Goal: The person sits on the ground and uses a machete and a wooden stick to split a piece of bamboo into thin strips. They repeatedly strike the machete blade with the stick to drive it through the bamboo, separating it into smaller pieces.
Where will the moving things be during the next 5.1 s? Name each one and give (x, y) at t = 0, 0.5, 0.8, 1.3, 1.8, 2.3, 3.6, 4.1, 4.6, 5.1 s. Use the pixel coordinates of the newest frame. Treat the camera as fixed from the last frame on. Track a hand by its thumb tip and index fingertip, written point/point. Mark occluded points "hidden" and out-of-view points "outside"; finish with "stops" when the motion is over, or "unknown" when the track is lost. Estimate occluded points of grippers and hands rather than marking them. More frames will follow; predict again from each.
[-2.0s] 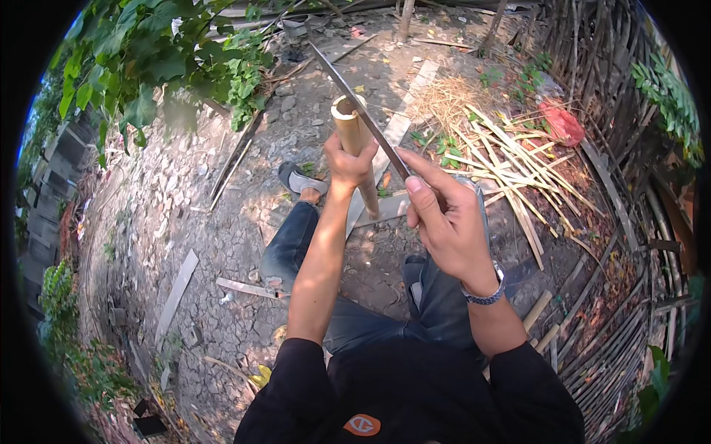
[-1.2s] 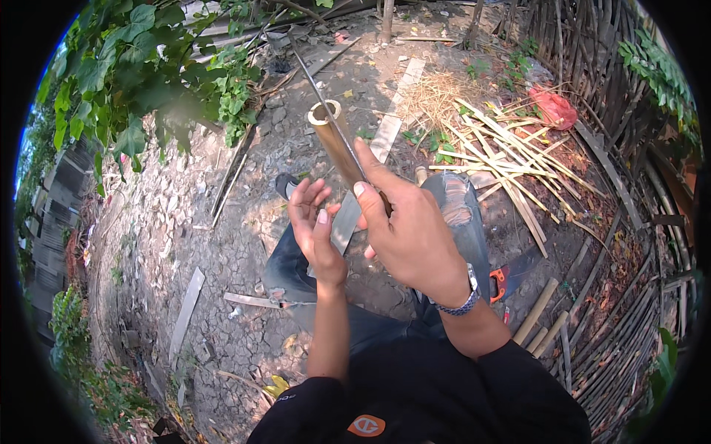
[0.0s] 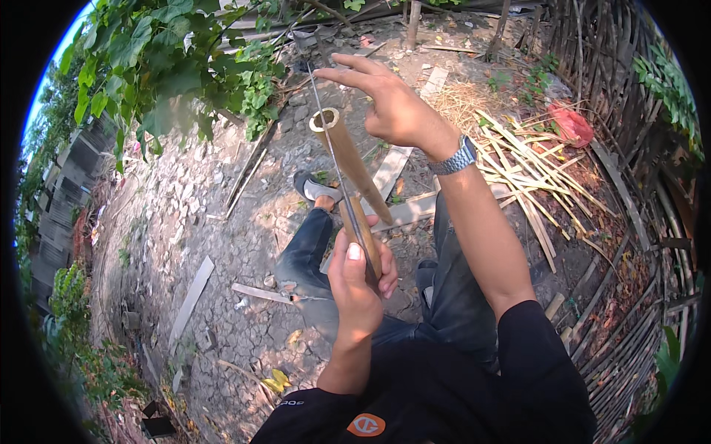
machete with wooden handle: (344, 194) (316, 185) (313, 189) (316, 182) (328, 188) (315, 173) (308, 183) (306, 173) (316, 162) (314, 167)
hollow bamboo tube: (351, 164) (350, 165) (341, 176) (348, 170) (357, 169) (357, 170) (315, 169) (314, 166) (315, 152) (310, 154)
thick pale bamboo stick: hidden hidden hidden hidden hidden hidden hidden hidden (506, 124) (576, 41)
left hand: (350, 241)/(374, 218) (298, 244)/(332, 206) (314, 240)/(304, 204) (308, 240)/(331, 217) (316, 242)/(343, 218) (292, 218)/(324, 203) (310, 196)/(320, 171) (310, 184)/(330, 158) (321, 174)/(338, 153) (323, 180)/(340, 168)
right hand: (375, 104)/(325, 74) (352, 103)/(314, 88) (342, 124)/(316, 88) (325, 175)/(332, 140) (337, 173)/(352, 136) (402, 169)/(414, 142) (449, 278)/(455, 270) (446, 270)/(452, 263) (490, 211)/(494, 201) (554, 60)/(559, 55)

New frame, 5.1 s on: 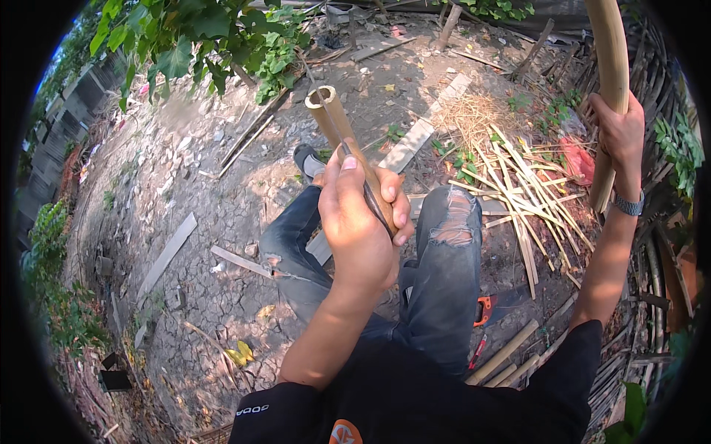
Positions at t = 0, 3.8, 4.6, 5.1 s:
machete with wooden handle: (340, 142) (382, 69) (384, 81) (388, 91)
hollow bamboo tube: (339, 128) (400, 119) (404, 123) (409, 119)
thick pale bamboo stick: (612, 89) (606, 150) (522, 147) (665, 143)
left hand: (348, 158)/(365, 150) (369, 81)/(348, 88) (353, 99)/(339, 94) (364, 112)/(351, 109)
right hand: (588, 100)/(593, 96) (614, 124)/(614, 123) (540, 165)/(546, 157) unknown

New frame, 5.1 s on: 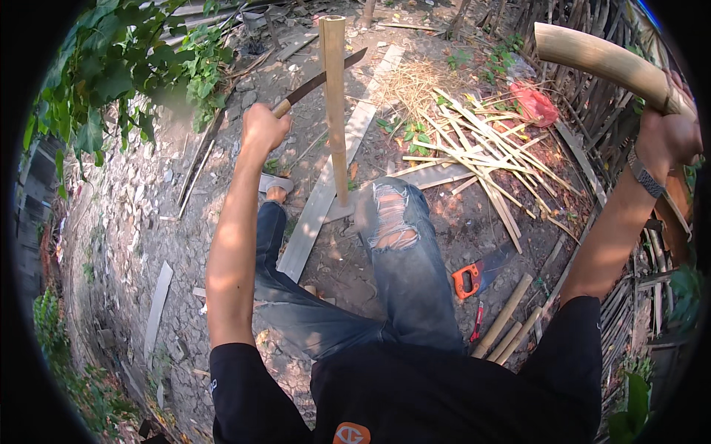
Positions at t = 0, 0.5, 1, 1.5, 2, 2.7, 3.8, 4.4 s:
machete with wooden handle: (308, 88) (327, 103) (327, 102) (306, 119) (305, 121) (315, 128) (325, 158) (324, 136)
hollow bamboo tube: (337, 111) (350, 114) (352, 107) (331, 114) (326, 113) (338, 118) (348, 118) (343, 114)
thick pale bamboo stick: (633, 75) (606, 125) (501, 202) (445, 141) (610, 137) (587, 98) (515, 142) (529, 138)
left hand: (287, 118)/(274, 118) (304, 124)/(293, 123) (303, 124)/(293, 121) (288, 148)/(279, 148) (287, 148)/(279, 147) (296, 151)/(287, 148) (314, 178)/(306, 178) (308, 159)/(297, 158)

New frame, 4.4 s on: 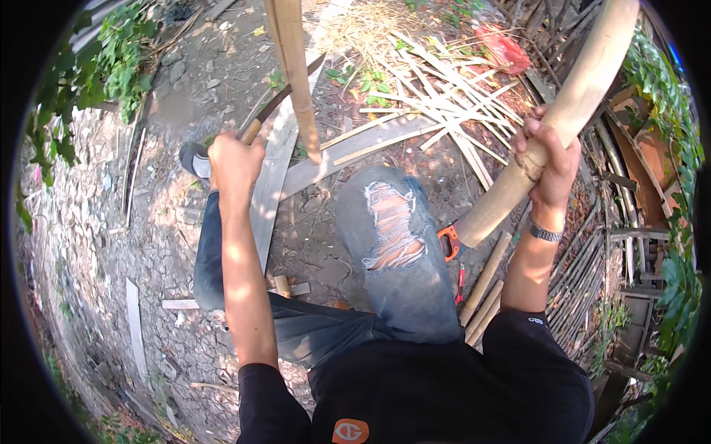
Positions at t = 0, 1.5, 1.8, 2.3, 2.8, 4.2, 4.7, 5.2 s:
machete with wooden handle: (273, 103) (268, 100) (278, 106) (266, 114) (266, 108) (305, 92) (266, 85) (267, 104)
hollow bamboo tube: (295, 72) (289, 60) (300, 56) (286, 76) (287, 82) (328, 44) (289, 57) (285, 62)
thick pale bamboo stick: (561, 122) (594, 89) (598, 89) (402, 145) (568, 41) (439, 163) (509, 121) (596, 69)
left hand: (256, 138)/(242, 138) (253, 139)/(245, 140) (262, 141)/(252, 141) (249, 146)/(238, 151) (254, 138)/(243, 142) (281, 125)/(270, 126) (247, 116)/(237, 118) (249, 132)/(236, 134)
right hand: (536, 123)/(534, 112) (576, 68)/(577, 52) (580, 64)/(583, 51) (440, 163)/(441, 148) (594, 47)/(577, 29) (450, 176)/(447, 176) unknown

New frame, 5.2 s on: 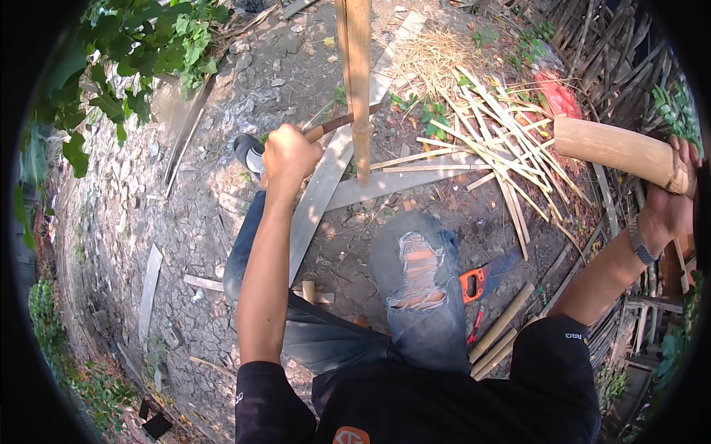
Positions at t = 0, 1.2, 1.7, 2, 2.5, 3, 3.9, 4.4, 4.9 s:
machete with wooden handle: (336, 123) (338, 114) (345, 135) (345, 134) (340, 132) (370, 120) (385, 122) (403, 132) (408, 133)
hollow bamboo tube: (359, 87) (347, 70) (385, 79) (376, 76) (366, 79) (398, 89) (414, 106) (440, 117) (448, 126)
thick pale bamboo stick: (639, 153) (649, 173) (500, 161) (494, 160) (464, 202) (636, 183) (516, 149) (528, 155) (505, 172)
left hand: (314, 146)/(300, 144) (318, 138)/(304, 137) (306, 150)/(295, 143) (323, 152)/(302, 144) (326, 149)/(306, 147) (351, 134)/(334, 127) (374, 138)/(351, 116) (375, 137)/(344, 101) (374, 134)/(349, 105)
right hand: (651, 157)/(649, 142) (651, 178)/(649, 154) (494, 255)/(479, 232) (485, 243)/(484, 224) (463, 253)/(466, 244) unknown

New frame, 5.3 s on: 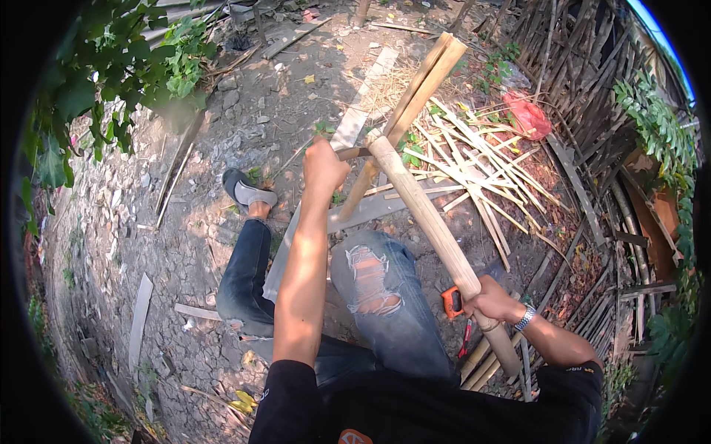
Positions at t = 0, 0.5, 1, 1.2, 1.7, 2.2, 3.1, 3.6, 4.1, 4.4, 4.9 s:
machete with wooden handle: (358, 152) (350, 149) (353, 146) (354, 154) (356, 156) (347, 157) (324, 155) (293, 161) (301, 160) stops
hollow bamboo tube: (397, 125) (375, 116) (380, 100) (391, 119) (395, 126) (387, 128) (354, 112) (299, 115) (313, 112) (310, 116) (309, 118)
thick pale bamboo stick: (444, 244) (465, 274) (434, 208) (495, 147) (469, 142) (441, 153) (463, 266) (409, 296) stops
long cut bamboo piece: (475, 357) (475, 357) (475, 357) (475, 357) (475, 357) (475, 357) (475, 357) (475, 357) (473, 349) (472, 337) (472, 337)
short cut bamboo piece: (481, 372) (481, 372) (481, 372) (481, 372) (481, 372) (481, 372) (481, 372) (481, 372) (481, 372) (481, 372) (510, 352)
left hand: (338, 159)/(320, 141) (330, 164)/(325, 152) (339, 167)/(326, 150) (332, 167)/(319, 147) (331, 175)/(324, 156) (326, 175)/(317, 156) (294, 183)/(294, 166) (267, 198)/(272, 184) (275, 196)/(278, 183) stops
right hand: (470, 293)/(468, 282) (469, 286)/(468, 286) (479, 269)/(481, 262) (504, 242)/(503, 232) (493, 244)/(488, 231) (500, 254)/(502, 233) (449, 300)/(456, 294) (472, 360)/(487, 365) (460, 357)/(470, 363) (474, 349)/(482, 351) (480, 352)/(490, 357)

